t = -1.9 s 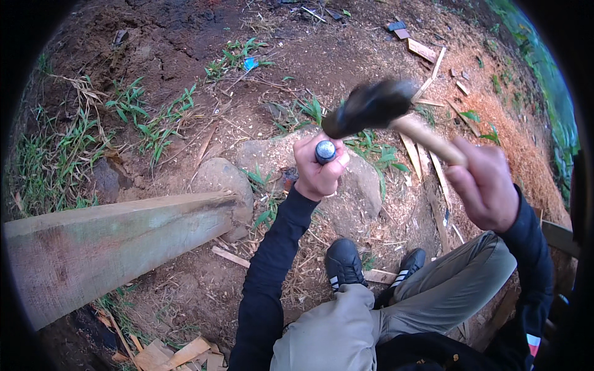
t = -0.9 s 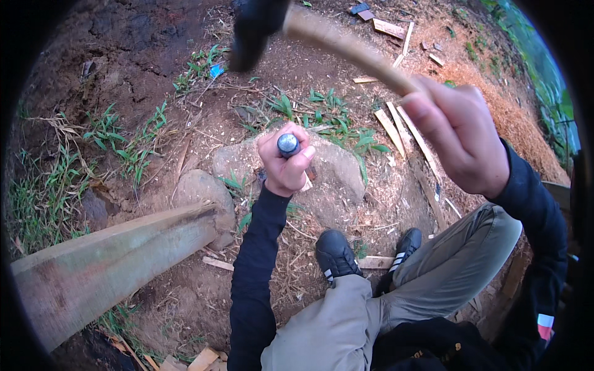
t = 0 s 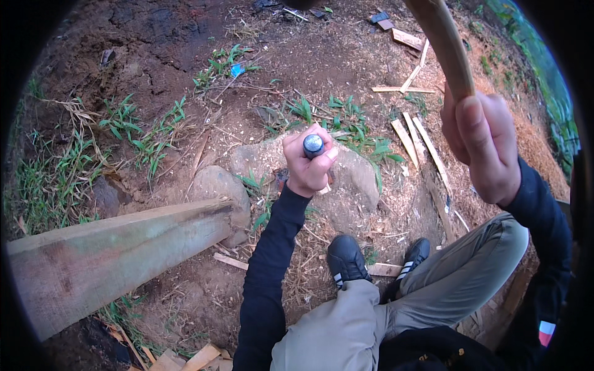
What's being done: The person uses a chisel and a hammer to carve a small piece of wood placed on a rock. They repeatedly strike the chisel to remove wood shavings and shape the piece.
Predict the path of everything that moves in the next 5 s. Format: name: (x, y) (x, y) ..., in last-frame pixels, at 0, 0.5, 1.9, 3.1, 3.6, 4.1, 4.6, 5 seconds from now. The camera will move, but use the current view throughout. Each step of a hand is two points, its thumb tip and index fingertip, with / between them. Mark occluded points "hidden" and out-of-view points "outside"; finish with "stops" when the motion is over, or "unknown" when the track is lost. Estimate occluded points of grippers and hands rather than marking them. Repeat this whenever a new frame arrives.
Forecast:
ball-peen hammer with wooden handle: (444, 37) (365, 111) (340, 144) (442, 13) (353, 148) (338, 171) (340, 171) (347, 164)
chisel with blue handle: (313, 149) (312, 153) (304, 146) (317, 145) (295, 151) (280, 128) (260, 136) (297, 181)
small pale wood block: (323, 186) (323, 186) (323, 186) (323, 186) (323, 186) (311, 173) (313, 173) (315, 169)
left hand: (329, 151)/(323, 153) (329, 151)/(322, 152) (315, 138)/(313, 138) (329, 141)/(327, 143) (311, 141)/(305, 147) (269, 94)/(271, 104) (238, 103)/(239, 116) (319, 173)/(303, 180)
right hand: (422, 129)/(425, 138) (419, 130)/(441, 154) (332, 175)/(349, 180) (435, 94)/(440, 108) (334, 181)/(356, 185) (312, 199)/(332, 201) (311, 200)/(332, 203) (316, 196)/(337, 197)

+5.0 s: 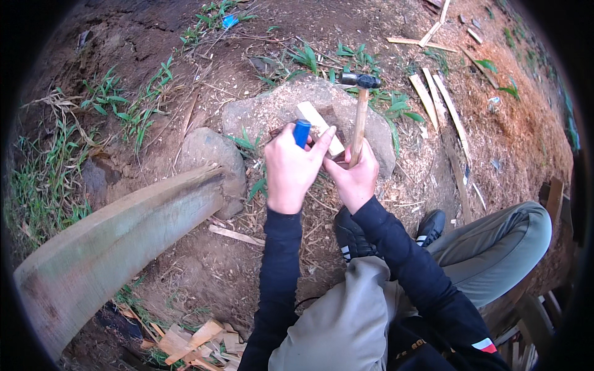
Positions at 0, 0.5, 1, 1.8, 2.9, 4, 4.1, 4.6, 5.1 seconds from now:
ball-peen hammer with wooden handle: (360, 121) (353, 124) (363, 124) (367, 117) (383, 118) (374, 112) (350, 104) (338, 75) (334, 76)
chisel with blue handle: (299, 141) (301, 150) (280, 165) (286, 169) (272, 199) (286, 226) (275, 195) (252, 175) (259, 146)
small pale wood block: (320, 128) (322, 136) (321, 136) (317, 135) (296, 153) (321, 141) (319, 143) (309, 127) (309, 127)
left hand: (325, 132)/(306, 139) (320, 139)/(313, 144) (300, 149)/(301, 150) (316, 137)/(303, 130) (289, 158)/(283, 163) (298, 195)/(289, 187) (283, 172)/(272, 159) (198, 173)/(221, 162) (236, 139)/(235, 124)
right hand: (322, 158)/(347, 159) (324, 160)/(346, 160) (329, 161)/(351, 162) (345, 159)/(358, 158) (321, 188)/(351, 180) (340, 151)/(357, 151) (337, 146)/(353, 139) (330, 123)/(343, 106) (328, 121)/(347, 111)

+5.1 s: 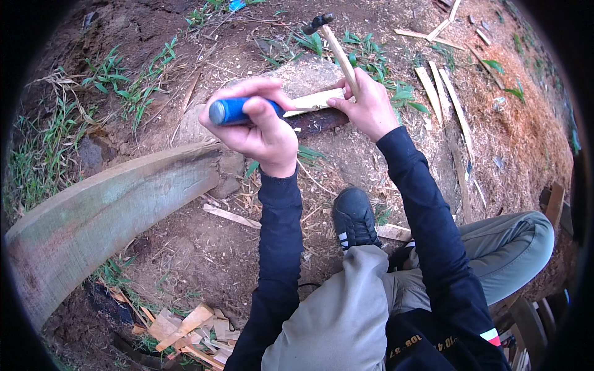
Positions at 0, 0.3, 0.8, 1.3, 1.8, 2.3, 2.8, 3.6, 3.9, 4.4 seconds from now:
chisel with blue handle: (260, 109) (251, 114) (245, 105) (256, 88) (250, 100) (245, 108) (245, 110) (247, 112) (245, 122) (247, 123)
left hand: (236, 98)/(236, 88) (244, 83)/(245, 92) (243, 63)/(249, 97) (263, 49)/(262, 81) (232, 65)/(249, 87) (219, 72)/(237, 94) unknown

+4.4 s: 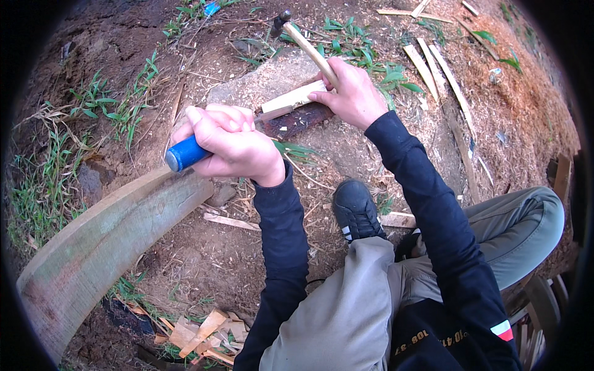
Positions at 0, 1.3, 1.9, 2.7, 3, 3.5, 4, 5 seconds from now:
ball-peen hammer with wooden handle: (311, 52) (285, 8) (252, 35) (307, 77) (309, 78) (295, 69) (292, 79) (220, 46)
chisel with blue handle: (219, 139) (241, 120) (257, 119) (217, 146) (213, 145) (211, 138) (214, 143) (225, 138)
small pale wood block: (295, 99) (297, 104) (297, 104) (294, 109) (295, 109) (297, 102) (295, 108) (264, 119)
left hand: (188, 109)/(210, 126) (227, 94)/(238, 108) (249, 92)/(261, 106) (197, 120)/(215, 134) (197, 117)/(211, 133) (203, 108)/(211, 126) (202, 114)/(212, 129) (211, 110)/(225, 125)
right hand: (313, 92)/(326, 76) (321, 43)/(342, 37) (360, 63)/(393, 39) (315, 124)/(338, 111) (313, 127)/(337, 118) (322, 105)/(330, 91) (320, 114)/(329, 98) (281, 78)/(314, 62)

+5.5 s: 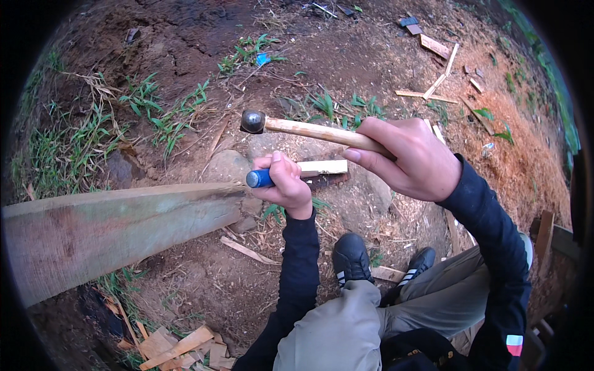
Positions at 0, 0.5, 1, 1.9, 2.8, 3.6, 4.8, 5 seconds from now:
ball-peen hammer with wooden handle: (311, 131) (312, 129) (309, 137) (295, 147) (296, 132) (312, 149) (327, 126) (320, 136)
chisel with blue handle: (275, 176) (275, 175) (274, 175) (286, 167) (284, 167) (291, 163) (284, 167) (277, 190)
left hand: (274, 153)/(277, 166) (275, 152)/(279, 166) (274, 152)/(279, 163) (290, 152)/(295, 157) (286, 150)/(291, 157) (292, 146)/(297, 151) (286, 145)/(286, 157) (270, 170)/(274, 182)
right hand: (356, 159)/(367, 144) (356, 158)/(372, 146) (354, 164)/(366, 148) (355, 165)/(382, 142) (347, 160)/(377, 148) (360, 162)/(392, 151) (329, 161)/(351, 158) (327, 171)/(342, 164)

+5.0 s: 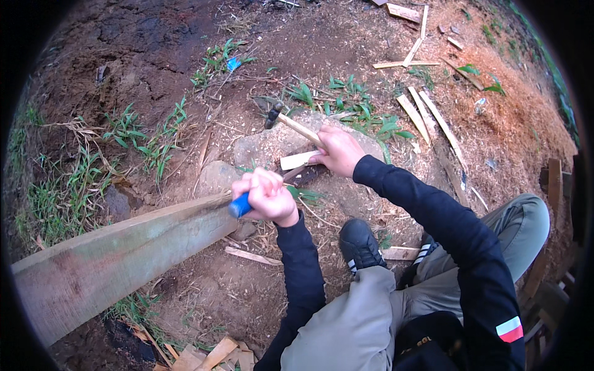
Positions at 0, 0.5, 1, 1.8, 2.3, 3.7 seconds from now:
ball-peen hammer with wooden handle: (298, 128) (296, 128) (296, 129) (230, 145) (261, 153) (178, 156)
chisel with blue handle: (259, 193) (253, 193) (255, 183) (264, 173) stops
small pale wood block: (302, 160) (300, 160) (302, 160) (291, 166) (291, 166) hidden
left hand: (247, 175)/(254, 186) (245, 174)/(250, 182) (251, 162)/(256, 174) (261, 154)/(266, 158) (266, 152)/(272, 156) (264, 155)/(274, 159)
right hand: (313, 161)/(327, 151) (313, 161)/(326, 150) (311, 156)/(325, 146) (290, 151)/(324, 121) (304, 150)/(334, 122) (295, 175)/(340, 139)

